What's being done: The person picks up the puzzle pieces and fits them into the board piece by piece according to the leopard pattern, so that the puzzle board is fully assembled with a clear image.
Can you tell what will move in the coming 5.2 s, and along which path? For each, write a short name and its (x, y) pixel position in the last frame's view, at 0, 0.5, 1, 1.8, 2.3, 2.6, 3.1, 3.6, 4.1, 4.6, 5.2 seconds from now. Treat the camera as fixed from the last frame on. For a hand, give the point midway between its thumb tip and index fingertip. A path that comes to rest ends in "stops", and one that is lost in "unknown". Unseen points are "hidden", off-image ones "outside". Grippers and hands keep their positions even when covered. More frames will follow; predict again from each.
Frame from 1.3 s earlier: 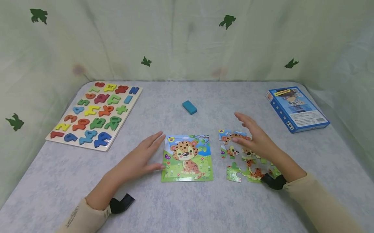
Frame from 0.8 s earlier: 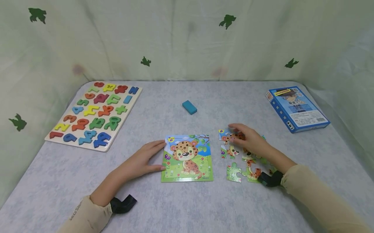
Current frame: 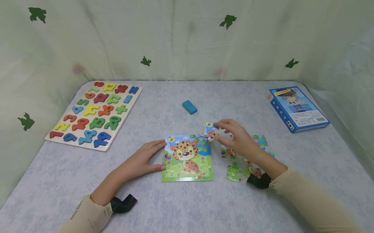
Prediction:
sky corner puzzle piece with yellow logo: (211, 131) (181, 146) (175, 144) stops
leopard forehead puzzle piece: (240, 137) (240, 137) (240, 137) (240, 137) (240, 137) (240, 137) (240, 137) (239, 135) (219, 135) (192, 144) (185, 143)
right hand: (209, 132) (178, 146) (173, 145) (174, 140) (223, 127) (235, 129) (237, 135) (237, 136) (218, 138) (191, 146) (183, 144)

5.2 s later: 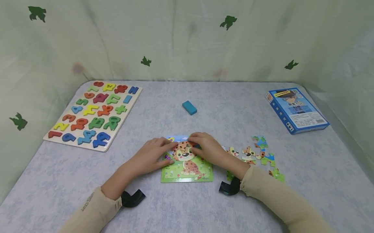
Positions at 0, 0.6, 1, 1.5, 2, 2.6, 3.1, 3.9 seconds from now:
sky and leaves corner puzzle piece: (260, 142) (260, 142) (260, 142) (260, 142) (260, 142) (261, 141) (247, 138) (202, 145)
right hand: (183, 145) (182, 146) (196, 139) (248, 133) (256, 139) (257, 141) (245, 139) (199, 146)

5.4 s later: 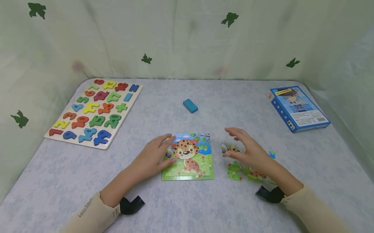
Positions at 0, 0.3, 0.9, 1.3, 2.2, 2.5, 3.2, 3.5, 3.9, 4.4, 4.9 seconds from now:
leopard cheek and flower puzzle piece: (230, 150) (230, 150) (230, 151) (228, 148) (174, 154) stops
left hand: (170, 148) (160, 154) (162, 160) unknown
right hand: (219, 141) (227, 145) (226, 152) (223, 150) (174, 155) (171, 155) (175, 154) (193, 149) (233, 143) (246, 148) (245, 153)

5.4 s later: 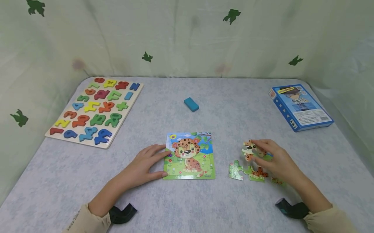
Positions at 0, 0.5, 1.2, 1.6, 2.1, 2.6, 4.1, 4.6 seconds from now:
leopard nose puzzle piece: (250, 150) (217, 149) (190, 156) stops
blue and green puzzle piece with leopard ear: (268, 156) (268, 156) (268, 156) (268, 156) (268, 156) (268, 156) (269, 155) (251, 149)
right hand: (244, 149) (213, 149) (186, 153) (184, 154) (190, 151) (243, 142) (259, 153) (242, 148)

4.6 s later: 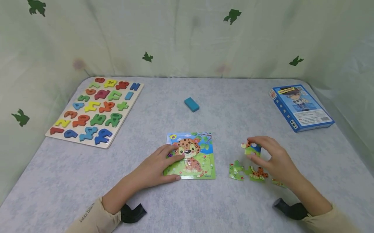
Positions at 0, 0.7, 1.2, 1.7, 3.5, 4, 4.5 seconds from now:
blue and green puzzle piece with leopard ear: (251, 149) (202, 153) stops
green grass corner puzzle piece: (236, 171) (236, 171) (236, 171) (236, 171) (234, 170) (234, 166) (208, 160)
left hand: (177, 166) (184, 165) (187, 164) (183, 162) (162, 163) stops
right hand: (242, 148) (195, 154) (191, 156) (201, 151) (230, 171) (231, 167) (205, 160)

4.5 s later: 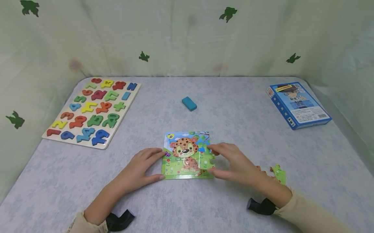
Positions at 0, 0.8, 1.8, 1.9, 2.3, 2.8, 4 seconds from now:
green grass corner puzzle piece: (206, 159) (174, 165) stops
left hand: (160, 164) (163, 170) stops
right hand: (203, 159) (170, 165) (171, 166) (174, 165) (207, 159) (244, 160) (244, 172)

